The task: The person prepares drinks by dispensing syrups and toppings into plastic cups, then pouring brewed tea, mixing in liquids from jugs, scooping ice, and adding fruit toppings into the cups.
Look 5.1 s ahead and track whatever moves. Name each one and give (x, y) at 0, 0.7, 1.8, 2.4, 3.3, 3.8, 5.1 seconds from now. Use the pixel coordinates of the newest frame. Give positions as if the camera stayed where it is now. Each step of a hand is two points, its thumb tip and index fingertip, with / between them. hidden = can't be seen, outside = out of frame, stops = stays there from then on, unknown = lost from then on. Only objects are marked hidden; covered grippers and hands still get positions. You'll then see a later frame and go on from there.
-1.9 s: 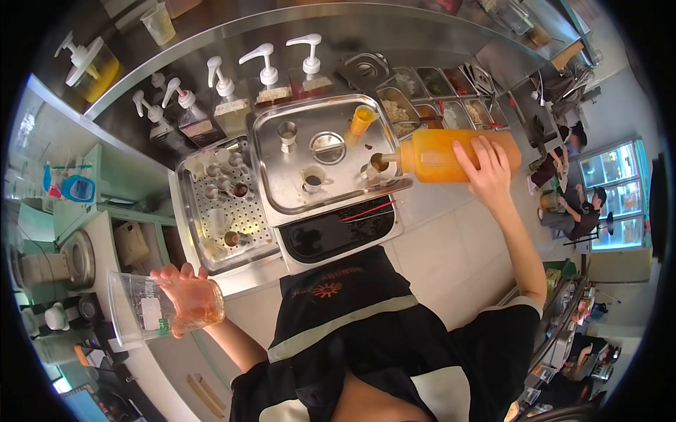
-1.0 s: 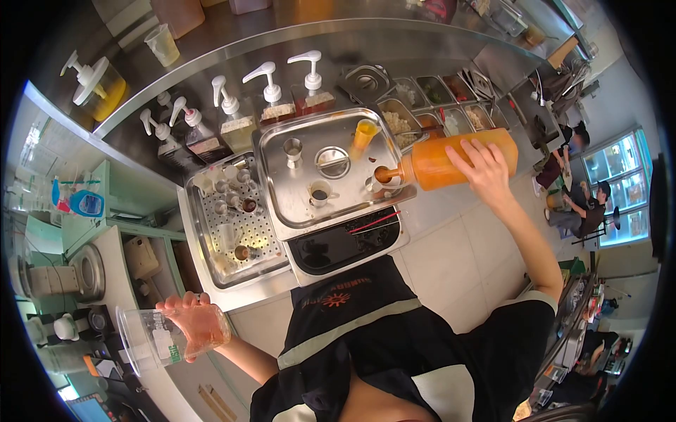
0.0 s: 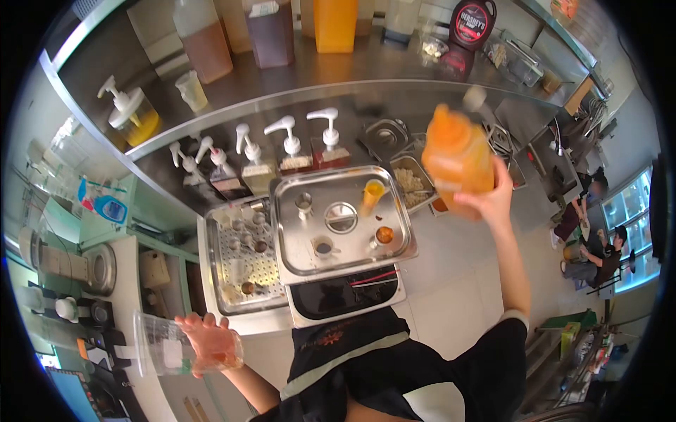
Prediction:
orange syrup bottle: (458, 160) (373, 51) (373, 51) (373, 51) (373, 51) (373, 51) hidden
clear plastic cup with orange syrup: (188, 346) (222, 353) (330, 285) (320, 287) (322, 268) (327, 256) (579, 392)
steel jigger: (382, 237) (382, 237) (351, 287) (349, 283) (380, 260) (379, 251) hidden
left hand: (207, 379)/(177, 316) (239, 384)/(213, 327) (322, 296)/(295, 270) (312, 300)/(284, 277) (320, 302)/(285, 264) (349, 315)/(309, 249) outside
right hand: (457, 194)/(478, 154) (406, 141)/(408, 124) (354, 287)/(348, 267) (354, 288)/(347, 270) (384, 279)/(379, 252) (362, 257)/(374, 242) (548, 396)/(557, 396)

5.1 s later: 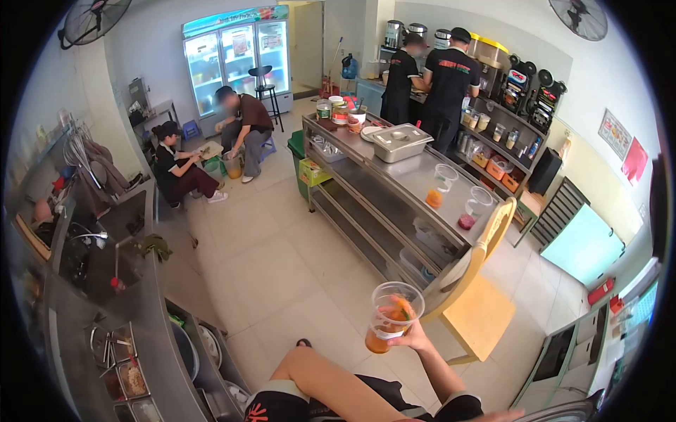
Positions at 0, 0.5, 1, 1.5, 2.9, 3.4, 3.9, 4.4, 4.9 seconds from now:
clear plastic cup with orange syrup: (391, 316) (350, 235) (331, 186) (335, 155) (243, 90) (260, 85) (295, 71) (313, 71) (339, 65)
clear plastic cup with orange syrup: (440, 186) (440, 186) (440, 186) (440, 186) (286, 95) (296, 81) (312, 80) (336, 71) (347, 70)
clear plastic cup with pink topping: (474, 208) (474, 208) (474, 208) (481, 204) (289, 92) (303, 79) (323, 81) (344, 72) (355, 73)
left hand: outside/(474, 419) (328, 249)/(328, 205) (328, 190)/(330, 165) (333, 145)/(326, 140) (241, 83)/(236, 86) (259, 79)/(257, 81) (294, 67)/(296, 67) (314, 66)/(313, 68) (338, 63)/(340, 63)
right hand: (387, 345)/(392, 295) (336, 271)/(359, 231) (417, 183)/(424, 184) (465, 188)/(478, 185) (289, 85)/(288, 84) (299, 74)/(299, 72) (317, 74)/(318, 74) (339, 67)/(340, 66) (351, 66)/(352, 66)

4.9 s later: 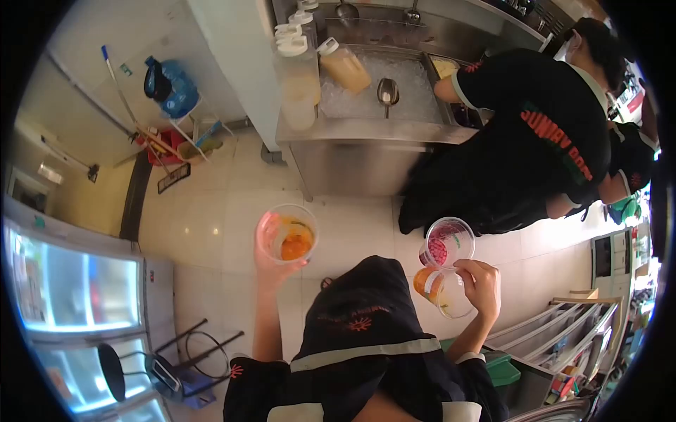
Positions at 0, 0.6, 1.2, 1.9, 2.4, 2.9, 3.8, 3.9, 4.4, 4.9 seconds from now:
clear plastic cup with orange syrup: (288, 235) (328, 112) (296, 111) stops
clear plastic cup with orange syrup: (444, 289) (391, 129) (367, 124) (372, 122) (364, 121) (348, 104) (330, 107) stops
clear plastic cup with pink topping: (447, 244) (377, 103) (386, 105) stops
translucent plastic measuring jug: (300, 113) (300, 113) (300, 113) (296, 110) (279, 114) (272, 115) (226, 149) (224, 150) (206, 141) (194, 130)
left hand: (307, 262)/(266, 217) (343, 118)/(313, 102) (294, 132)/(278, 122) (282, 125)/(280, 124) (267, 128)/(271, 127) (263, 133)/(265, 135) (225, 167)/(227, 164) (222, 169)/(224, 167) (200, 157)/(204, 157) (194, 136)/(198, 138)
right hand: (462, 270)/(459, 264) (393, 110)/(389, 104) (378, 107)/(382, 107) (376, 109)/(384, 110) (372, 109)/(382, 103) (342, 102)/(350, 84) (308, 106)/(303, 93) (314, 107)/(307, 91) (294, 94)/(292, 82) (217, 149)/(221, 151)

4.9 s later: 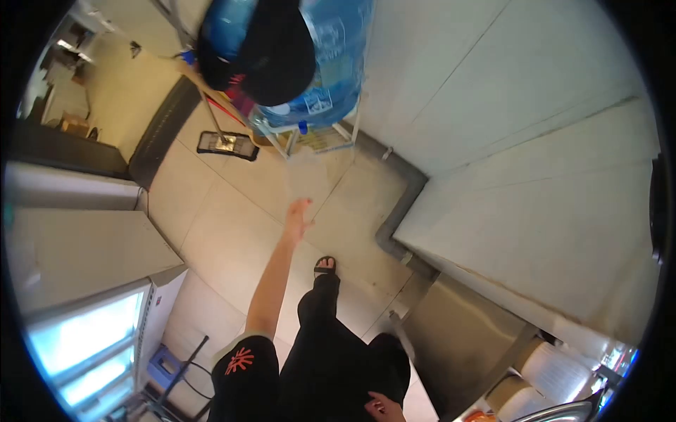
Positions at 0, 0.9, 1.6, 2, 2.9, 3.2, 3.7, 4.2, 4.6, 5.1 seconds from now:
left hand: (304, 201)/(308, 200) (316, 199)/(309, 189) outside outside outside outside outside unknown
right hand: (376, 406)/(375, 395) (341, 414)/(346, 410) outside outside outside/(530, 421) outside outside unknown

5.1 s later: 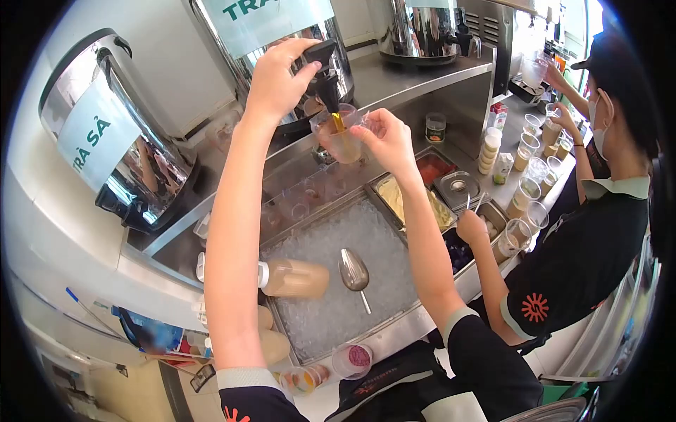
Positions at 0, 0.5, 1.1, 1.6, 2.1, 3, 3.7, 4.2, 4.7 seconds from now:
clear plastic cup with pink topping: (353, 361) (353, 361) (353, 361) (353, 361) (353, 361) (307, 325) (306, 222) (234, 272) (198, 338)
small clear measuring cup: (340, 134) (350, 141) (344, 143) (345, 140) (342, 141) (306, 269) (358, 92) (364, 79) hidden
left hand: (317, 66)/(316, 44) (326, 84)/(336, 67) (335, 85)/(330, 67) (308, 49)/(289, 32) (330, 383)/(362, 343) (292, 318)/(263, 253) (250, 200)/(239, 155) (187, 277)/(185, 228) (163, 352)/(151, 325)
right hand: (353, 132)/(367, 123) (362, 139)/(378, 131) (359, 140)/(371, 134) (361, 137)/(372, 133) (360, 134)/(372, 129) (336, 287)/(337, 271) (373, 92)/(389, 85) (367, 107)/(383, 98) (360, 283)/(363, 288)

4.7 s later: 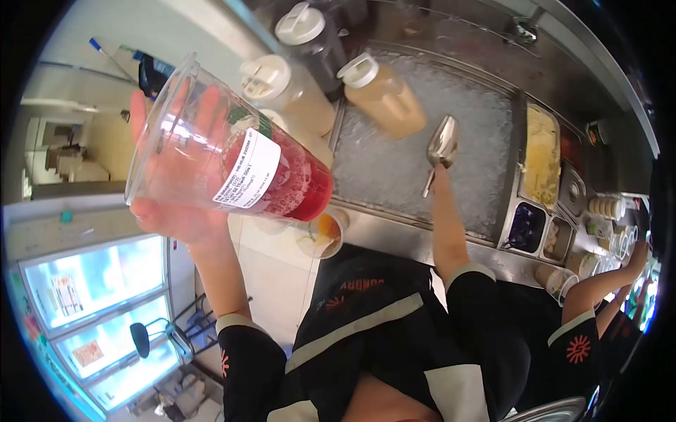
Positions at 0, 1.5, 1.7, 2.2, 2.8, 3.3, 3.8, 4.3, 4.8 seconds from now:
clear plastic cup with orange syrup: (321, 232) (321, 232) (321, 232) (321, 232) (321, 232) (321, 232) (321, 232) (355, 210) outside
clear plastic cup with pink topping: (232, 153) (431, 175) (419, 179) (397, 196) (410, 182) (403, 185) (386, 294) (344, 290) (340, 247)
metal ice scoop: (443, 145) (492, 135) (495, 138) (413, 179) (475, 142) (440, 156) (442, 165) stops
left hand: (129, 206)/(143, 95) (442, 194)/(400, 149) (435, 197)/(397, 155) (414, 215)/(374, 178) (424, 198)/(380, 160) (420, 205)/(373, 166) (389, 315)/(374, 265) (356, 307)/(326, 270) (350, 269)/(325, 228)
right hand: (438, 160)/(434, 165) (515, 112)/(515, 111) (524, 120)/(523, 116) (432, 175)/(434, 176) (504, 115)/(506, 115) (459, 154)/(465, 147) (356, 240)/(322, 207) (375, 235)/(330, 180) unknown

